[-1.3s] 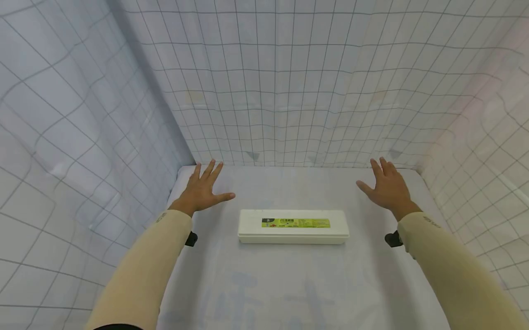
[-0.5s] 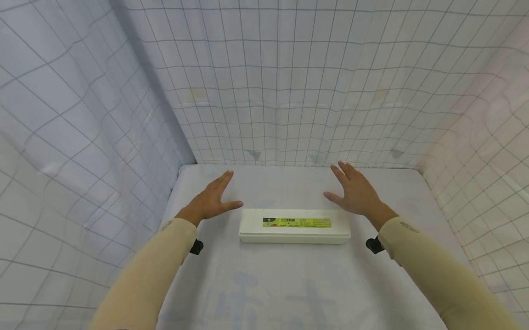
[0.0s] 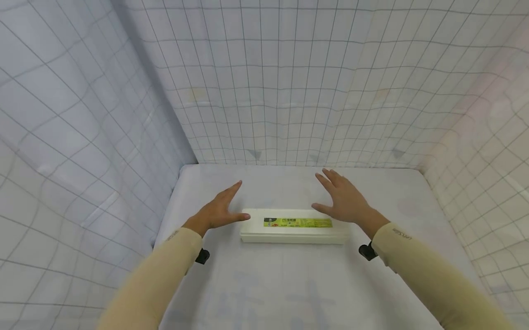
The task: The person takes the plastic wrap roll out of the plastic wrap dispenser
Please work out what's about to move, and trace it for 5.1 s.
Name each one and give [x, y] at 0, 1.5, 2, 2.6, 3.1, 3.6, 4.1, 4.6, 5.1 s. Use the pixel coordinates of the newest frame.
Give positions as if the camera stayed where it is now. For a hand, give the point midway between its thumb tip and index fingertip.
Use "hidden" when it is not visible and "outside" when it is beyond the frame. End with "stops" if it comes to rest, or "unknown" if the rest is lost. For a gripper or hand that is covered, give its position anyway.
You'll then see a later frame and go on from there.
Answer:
left hand: [237, 199] [239, 228] [245, 230] [248, 226] stops
right hand: [306, 190] [278, 223] [278, 226] [276, 225] [278, 224] [278, 225] [278, 225] [278, 223] [276, 221]

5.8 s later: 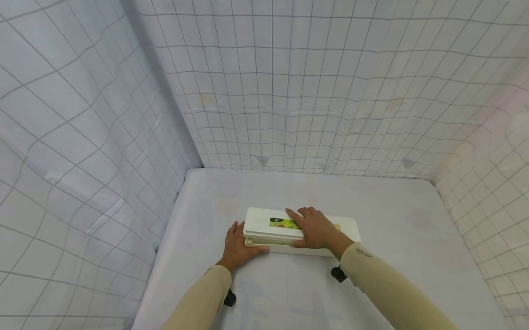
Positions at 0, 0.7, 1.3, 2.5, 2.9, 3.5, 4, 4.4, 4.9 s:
white dispenser lid with green label: [303, 225] [310, 220] [330, 217] [368, 212] [383, 213] [408, 228] [424, 242] [438, 256] [442, 261]
right hand: [280, 227] [286, 220] [304, 215] [341, 205] [355, 204] [379, 218] [398, 230] [413, 242] [422, 252]

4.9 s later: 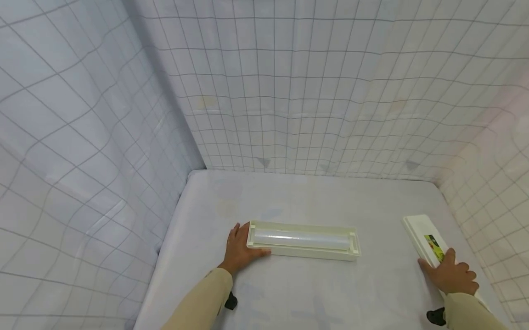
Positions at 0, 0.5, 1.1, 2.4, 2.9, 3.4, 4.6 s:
right hand: [426, 256] [424, 254] [412, 234] [321, 223] [318, 234] [317, 240] [313, 242]

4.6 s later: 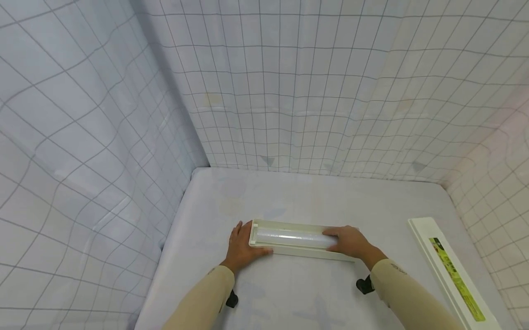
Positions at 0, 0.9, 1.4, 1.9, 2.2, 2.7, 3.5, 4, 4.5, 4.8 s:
plastic wrap roll: [304, 238] [306, 236] [308, 231] [316, 220] [326, 214] [342, 209] [364, 208] [371, 212] stops
right hand: [316, 241] [321, 239] [324, 234] [331, 226] [340, 221] [353, 217] [371, 219] [377, 226] [376, 231] [375, 231]

